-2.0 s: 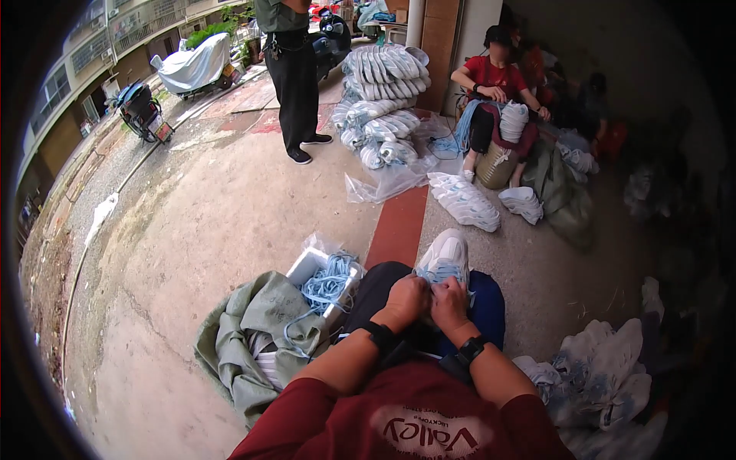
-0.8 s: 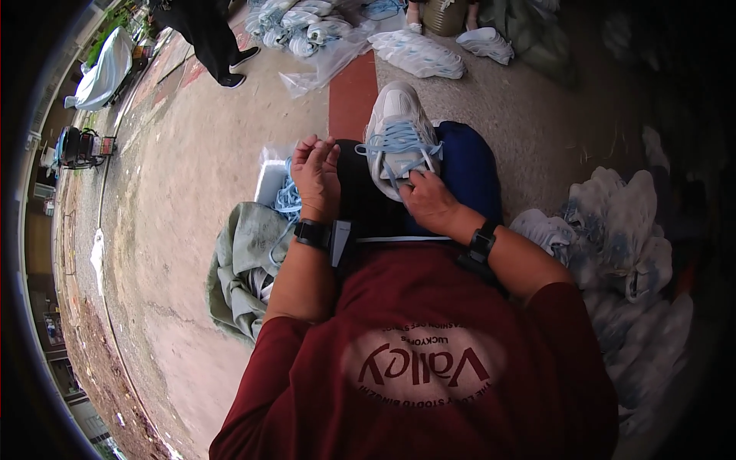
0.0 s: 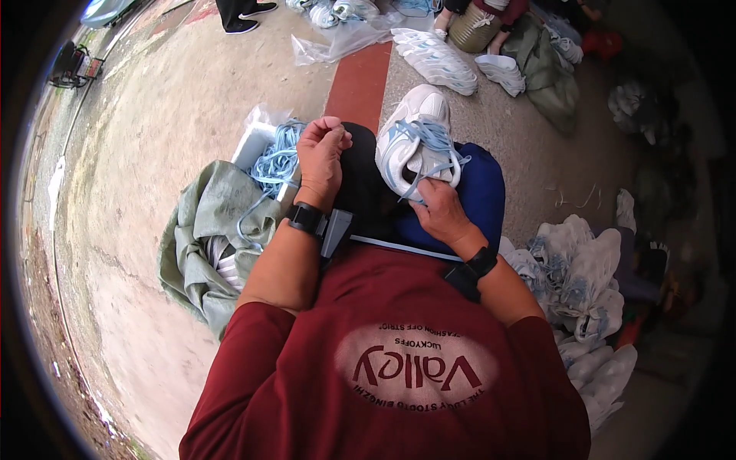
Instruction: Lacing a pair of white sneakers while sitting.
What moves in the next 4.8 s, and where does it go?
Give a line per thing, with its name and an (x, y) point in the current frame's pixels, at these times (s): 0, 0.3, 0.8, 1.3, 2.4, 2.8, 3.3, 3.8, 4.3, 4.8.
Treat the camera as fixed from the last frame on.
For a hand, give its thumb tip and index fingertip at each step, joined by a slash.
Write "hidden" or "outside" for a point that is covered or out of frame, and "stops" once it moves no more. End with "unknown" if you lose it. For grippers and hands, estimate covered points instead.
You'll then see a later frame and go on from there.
white sneaker upper with blue laces: (416, 147) (503, 134) (473, 133) (416, 131) (413, 132) (430, 80) hidden hidden hidden hidden
white sneaker upper with blue trim: hidden (415, 133) (353, 84) (329, 112) (182, 35) (421, 125) (417, 131) (414, 136) (415, 143) (415, 143)
light blue shoelace: (405, 248) (405, 248) (405, 248) (405, 248) (405, 248) (405, 248) (405, 248) (405, 248) (440, 237) (393, 160)
left hand: (340, 126)/(337, 122) (417, 189)/(427, 181) (355, 116)/(344, 91) (317, 132)/(307, 102) (91, 132)/(103, 92) (402, 168)/(413, 140) (422, 208)/(436, 193) (409, 153)/(405, 130) (427, 242)/(427, 237) (251, 147)/(254, 150)
right hand: (417, 199)/(421, 190) (511, 162)/(516, 145) (476, 167)/(479, 149) (400, 183)/(402, 167) (404, 186)/(403, 169) (429, 174)/(433, 174) (417, 143)/(439, 128) (412, 174)/(428, 143) (428, 244)/(431, 246) (471, 179)/(470, 188)

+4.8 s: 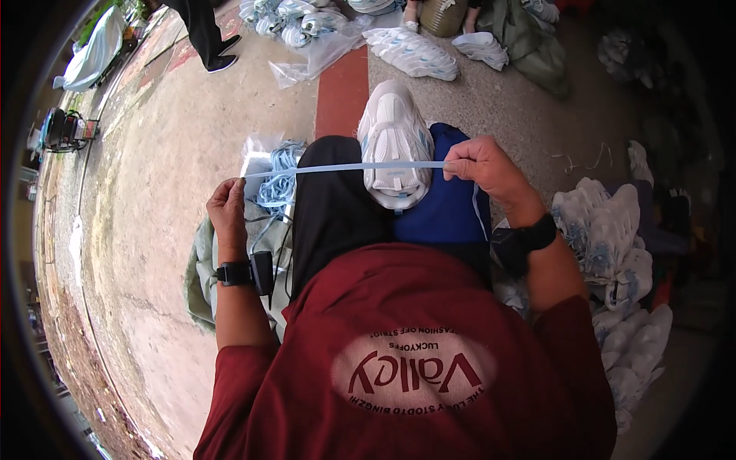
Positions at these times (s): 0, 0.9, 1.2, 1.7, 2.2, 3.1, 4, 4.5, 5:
light blue shoelace: (359, 167) (386, 171) (394, 162) (389, 140) stops
left hand: (242, 181)/(246, 183) (369, 171)/(367, 172) (395, 162)/(394, 163) (377, 141)/(373, 143) (378, 139)/(374, 137) (388, 140)/(383, 136) (260, 143)/(261, 141) (154, 224)/(155, 223) (129, 301)/(134, 301)
right hand: (446, 167)/(448, 176) (403, 169)/(410, 175) (395, 165)/(401, 171) (401, 136)/(411, 137) (399, 140)/(409, 138) (402, 137)/(406, 137) (526, 140)/(525, 139) (668, 247)/(672, 244) (564, 176)/(565, 177)

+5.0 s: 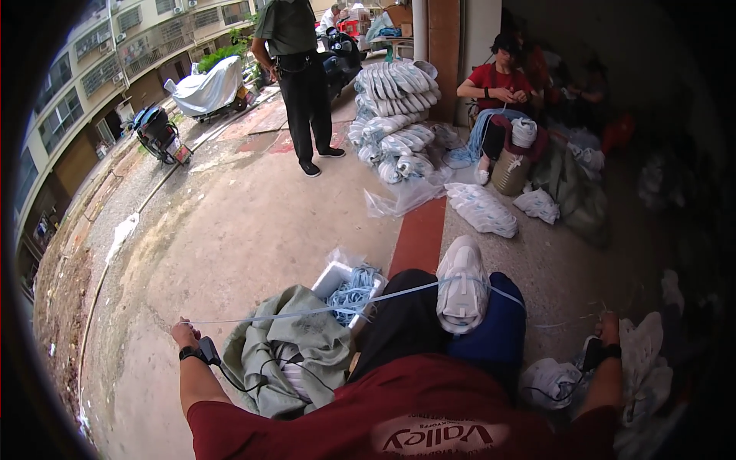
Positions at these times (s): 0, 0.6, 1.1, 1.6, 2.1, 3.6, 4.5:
light blue shoelace: (460, 277) (460, 281) (459, 276) (452, 279) (446, 279) (438, 274) (458, 280)
left hand: (182, 316)/(187, 319) (340, 310)/(340, 322) (457, 300)/(462, 293) (459, 290)/(462, 284) (456, 291)/(461, 284) (473, 281)/(469, 281) (441, 292)/(443, 293)
right hand: (602, 313)/(603, 315) (496, 303)/(495, 304) (485, 276)/(487, 282) (474, 270)/(479, 273) (469, 275)/(473, 274) (477, 281)/(474, 279) (446, 293)/(444, 294)

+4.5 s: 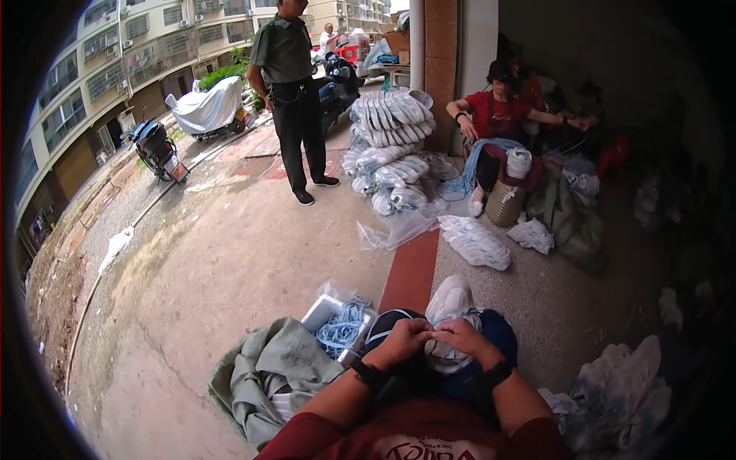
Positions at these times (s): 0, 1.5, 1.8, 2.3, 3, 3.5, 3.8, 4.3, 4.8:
light blue shoelace: (449, 322) (446, 308) (447, 308) (447, 307) (447, 308) (454, 315) (465, 317) (455, 320) (454, 324)
left hand: (431, 334)/(432, 334) (441, 306)/(437, 309) (441, 309)/(435, 310) (443, 321)/(440, 317) (437, 317)/(441, 314) (435, 317)/(436, 312) (448, 332)/(440, 327) (453, 370)/(453, 366) (453, 336)/(453, 336)
right hand: (435, 334)/(434, 335) (447, 323)/(449, 308) (448, 321)/(449, 308) (451, 316)/(453, 311) (448, 318)/(448, 314) (436, 369)/(440, 369) (513, 324)/(507, 335) (483, 332)/(481, 328) (457, 342)/(451, 344)

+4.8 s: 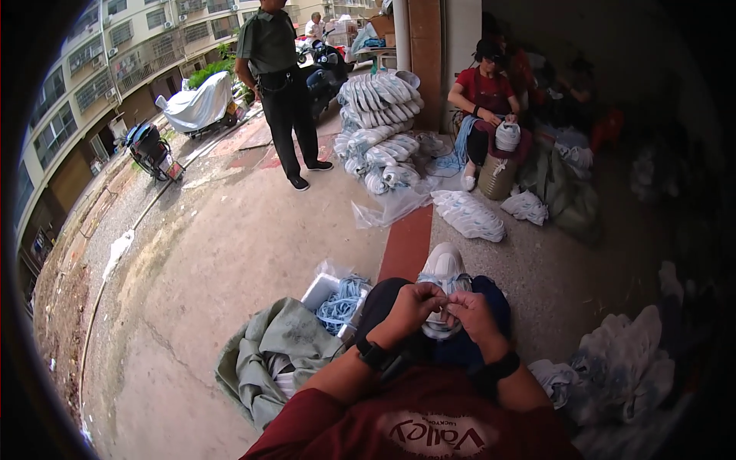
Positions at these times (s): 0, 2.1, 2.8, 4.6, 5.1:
light blue shoelace: (444, 287) (510, 323) (460, 340) (460, 331) (455, 329)
left hand: (444, 299)/(444, 299) (476, 329)/(462, 330) (465, 334)/(453, 340) (460, 324)/(457, 336) (456, 324)/(455, 336)
right hand: (448, 305)/(443, 307) (690, 318)/(679, 333) (456, 278)/(458, 277) (441, 276)/(441, 272) (444, 280)/(443, 277)

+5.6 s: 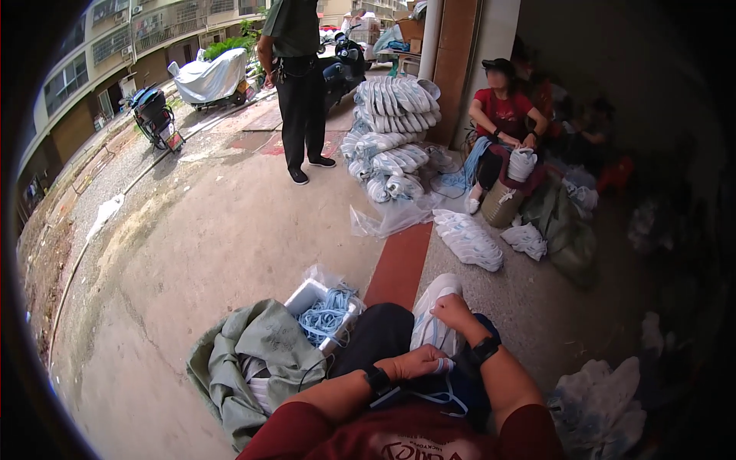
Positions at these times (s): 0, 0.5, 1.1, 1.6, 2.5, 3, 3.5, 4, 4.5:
light blue shoelace: (443, 361) (444, 378) (443, 364) (447, 353) (442, 316) (439, 322) (437, 318) stops
left hand: (449, 364)/(441, 375) (458, 389)/(441, 401) (453, 390)/(444, 392) (468, 413)/(461, 411) (345, 322)/(347, 308) (387, 324)/(390, 322) (250, 334)/(249, 333) (189, 363)/(187, 362) (234, 362)/(230, 369)
right hand: (430, 310)/(437, 312) (433, 301)/(437, 299) (457, 313)/(455, 310) (437, 345)/(441, 338) (487, 347)/(485, 329) (482, 338)/(483, 337) (598, 369)/(598, 369) (638, 405)/(638, 403) (569, 369)/(572, 373)

